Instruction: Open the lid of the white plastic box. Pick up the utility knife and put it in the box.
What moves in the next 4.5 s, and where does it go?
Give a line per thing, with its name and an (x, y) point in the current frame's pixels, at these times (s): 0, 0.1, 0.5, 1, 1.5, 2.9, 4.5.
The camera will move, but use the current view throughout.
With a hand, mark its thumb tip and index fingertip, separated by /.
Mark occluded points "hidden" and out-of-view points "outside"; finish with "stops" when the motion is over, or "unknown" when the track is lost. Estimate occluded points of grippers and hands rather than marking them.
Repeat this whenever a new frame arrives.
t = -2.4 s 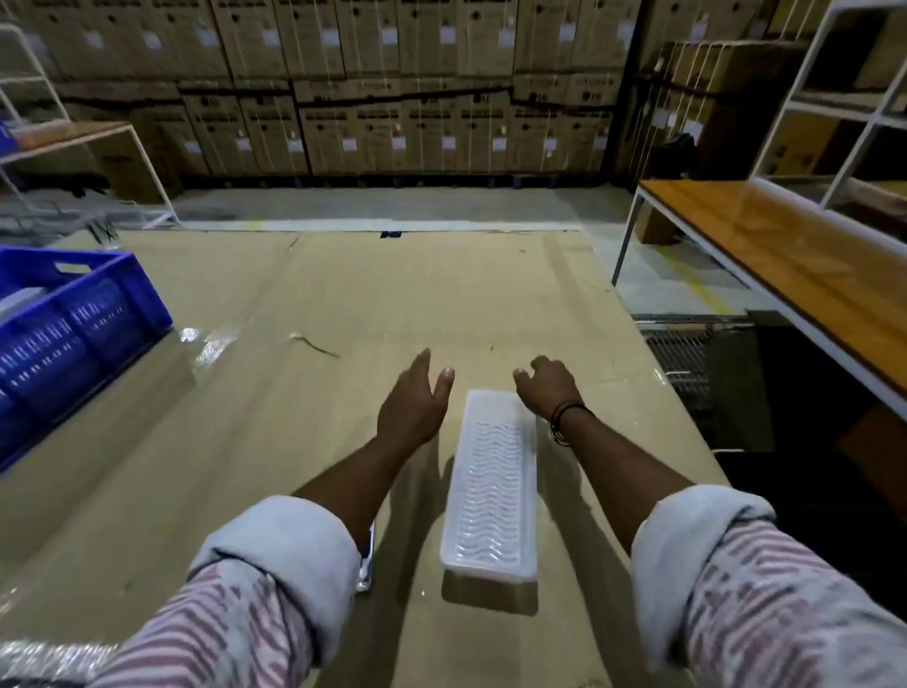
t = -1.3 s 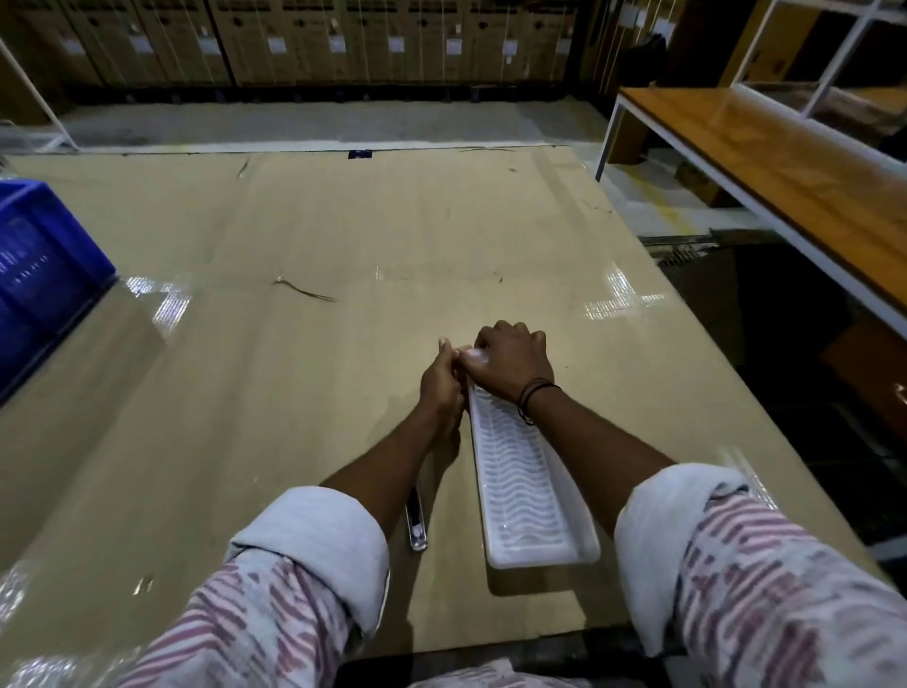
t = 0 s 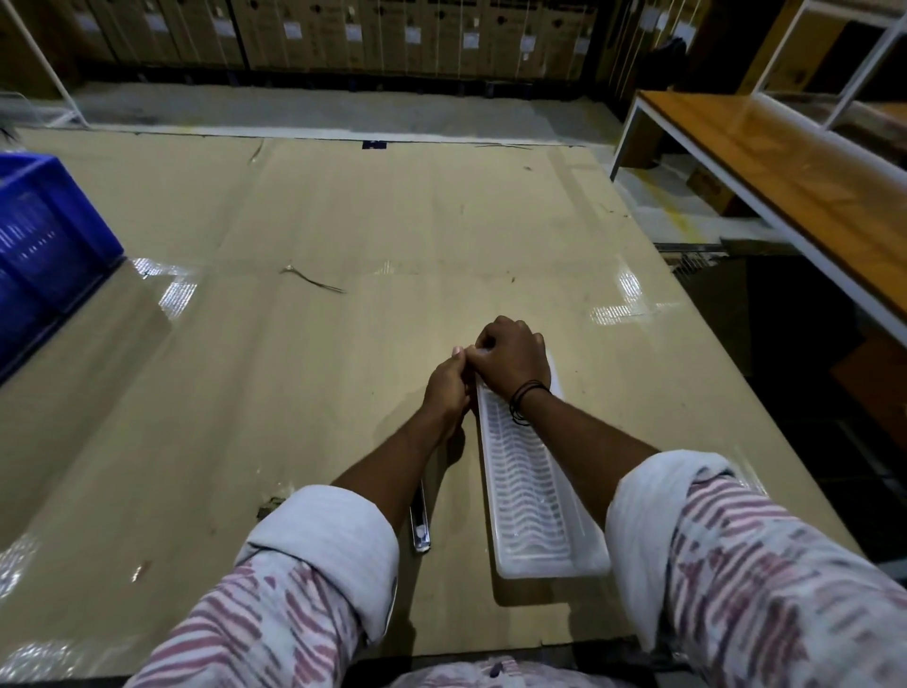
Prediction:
translucent white plastic lid: (537, 458) (538, 458) (537, 463) (537, 461) (539, 460) (553, 447) (623, 460)
left hand: (459, 353)/(485, 363) (458, 353)/(484, 363) (453, 359)/(480, 370) (458, 359)/(483, 362) (483, 369)/(501, 364) (504, 358)/(510, 360) (379, 479)/(391, 480)
right hand: (470, 347)/(478, 357) (469, 347)/(479, 358) (466, 352)/(477, 363) (473, 341)/(475, 352) (535, 331)/(545, 359) (493, 435)/(543, 361) (521, 427)/(516, 410)

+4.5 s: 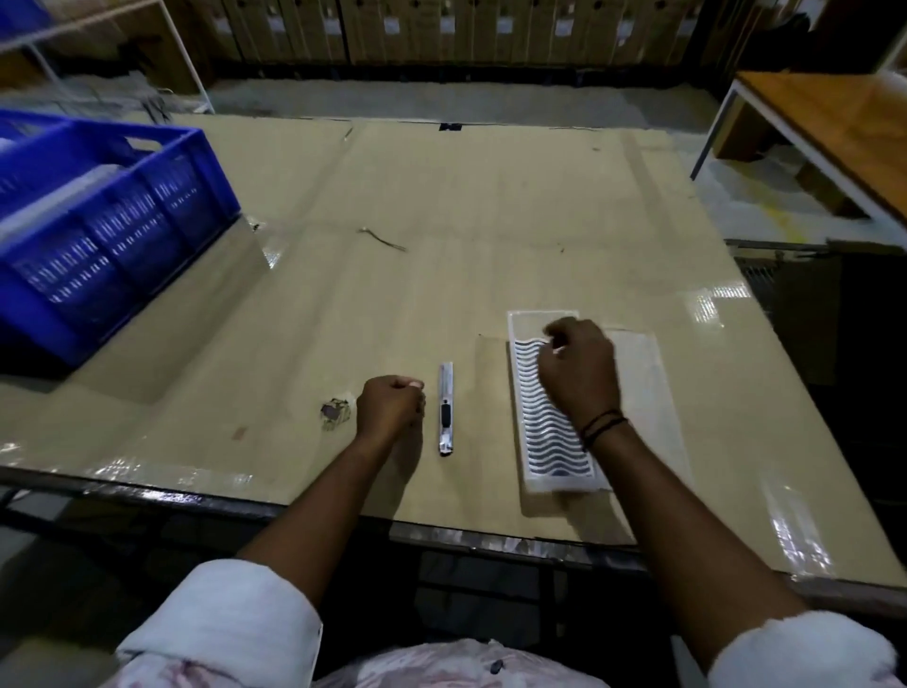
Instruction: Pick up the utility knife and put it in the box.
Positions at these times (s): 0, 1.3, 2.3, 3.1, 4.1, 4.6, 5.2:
silver and black utility knife: (446, 409) (425, 389) (475, 314) (516, 292) (523, 285) (512, 289) (510, 306)
left hand: (417, 391)/(426, 393) (427, 400)/(431, 409) (465, 358)/(486, 329) (501, 349)/(519, 322) (508, 338)/(530, 323) (507, 312)/(527, 317) (511, 337)/(530, 335)
right hand: (538, 356)/(536, 343) (419, 404)/(444, 407) (471, 329)/(479, 323) (518, 270)/(513, 280) (524, 283)/(517, 273) (512, 318)/(508, 294) (508, 335)/(509, 303)

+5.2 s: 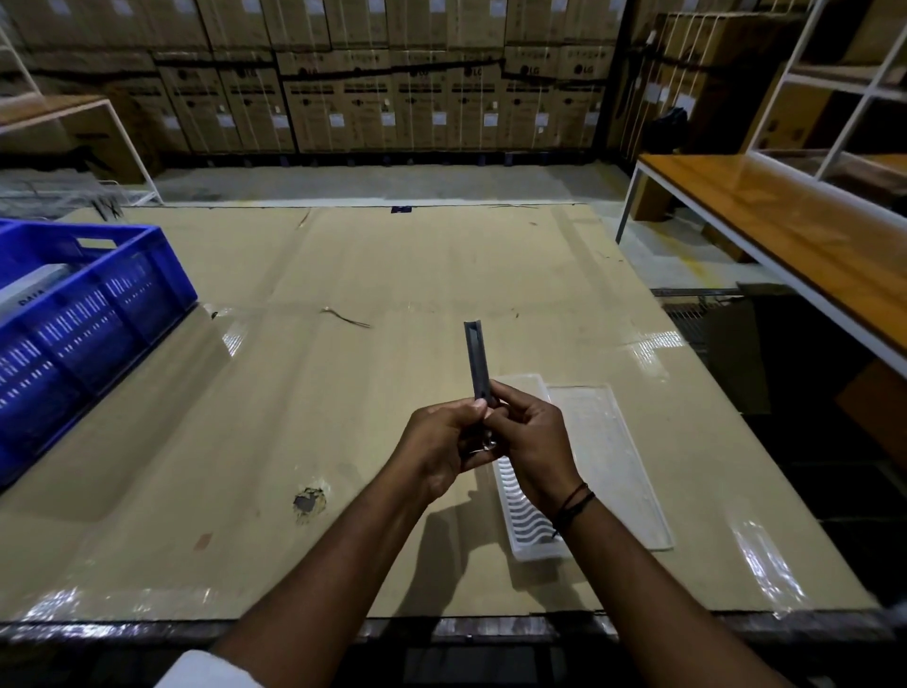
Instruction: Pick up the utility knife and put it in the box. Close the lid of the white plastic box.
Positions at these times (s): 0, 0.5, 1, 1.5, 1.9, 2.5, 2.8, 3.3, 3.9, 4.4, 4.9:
translucent white plastic lid: (602, 462) (602, 462) (602, 462) (602, 462) (599, 462) (595, 462) (595, 460) (589, 464) (587, 456) (556, 440) (517, 449)
silver and black utility knife: (480, 383) (505, 398) (521, 449) (518, 456) (508, 466) stops
left hand: (484, 409)/(500, 405) (493, 430)/(512, 422) (499, 460)/(489, 458) (497, 463)/(490, 455) (490, 458)/(485, 448) (487, 456)/(483, 448) (486, 456)/(483, 450) (479, 457)/(481, 455) (471, 455)/(473, 453) (474, 454)/(473, 452) (468, 462)/(472, 453)
right hand: (481, 408)/(478, 379) (513, 428)/(508, 410) (526, 470)/(522, 457) (522, 476)/(524, 465) (541, 439)/(539, 435) (566, 472)/(636, 458) (577, 474)/(634, 448) (556, 480)/(622, 462) (594, 454)/(607, 441) (555, 421)/(559, 414) (474, 449)/(493, 441)

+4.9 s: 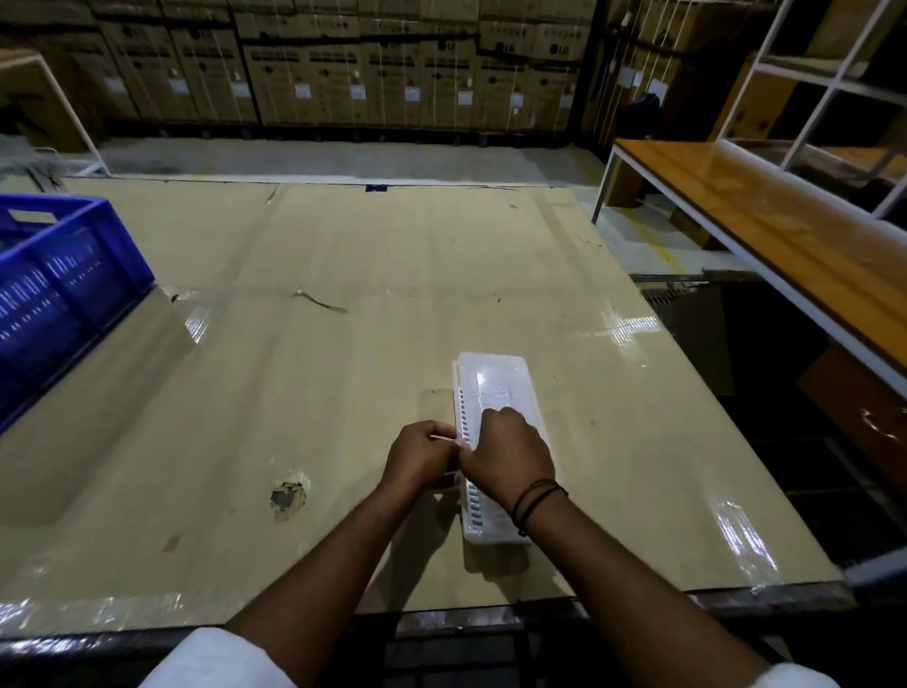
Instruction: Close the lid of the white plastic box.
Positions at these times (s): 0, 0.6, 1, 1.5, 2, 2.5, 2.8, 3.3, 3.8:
left hand: (455, 452)/(460, 442) (456, 446)/(457, 427) (462, 440)/(454, 416) (465, 442)/(458, 436) (460, 406)/(462, 417) (459, 363)/(460, 377) (456, 365)/(461, 371) (458, 363)/(461, 373) (465, 444)/(466, 467)
right hand: (463, 439)/(482, 430) (523, 433)/(552, 410) (514, 443)/(529, 440) (514, 439)/(531, 442) (522, 409)/(538, 409) (516, 358)/(521, 381) (512, 359)/(513, 378) (516, 358)/(521, 380) (535, 428)/(537, 452)

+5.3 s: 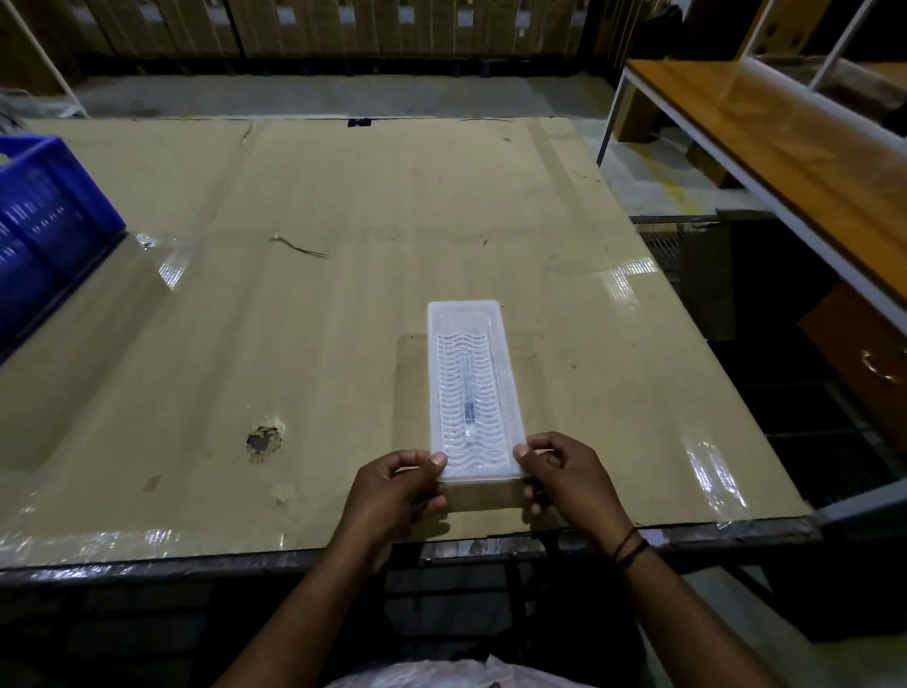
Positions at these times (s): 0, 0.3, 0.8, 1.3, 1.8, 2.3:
left hand: (444, 461)/(438, 466) (446, 462)/(439, 466) (439, 431)/(436, 443) (434, 365)/(435, 372) (427, 364)/(433, 370) (426, 303)/(426, 322)
right hand: (518, 448)/(520, 451) (518, 452)/(519, 453) (517, 423)/(521, 437) (505, 354)/(508, 381) (504, 357)/(504, 380) (492, 299)/(497, 329)

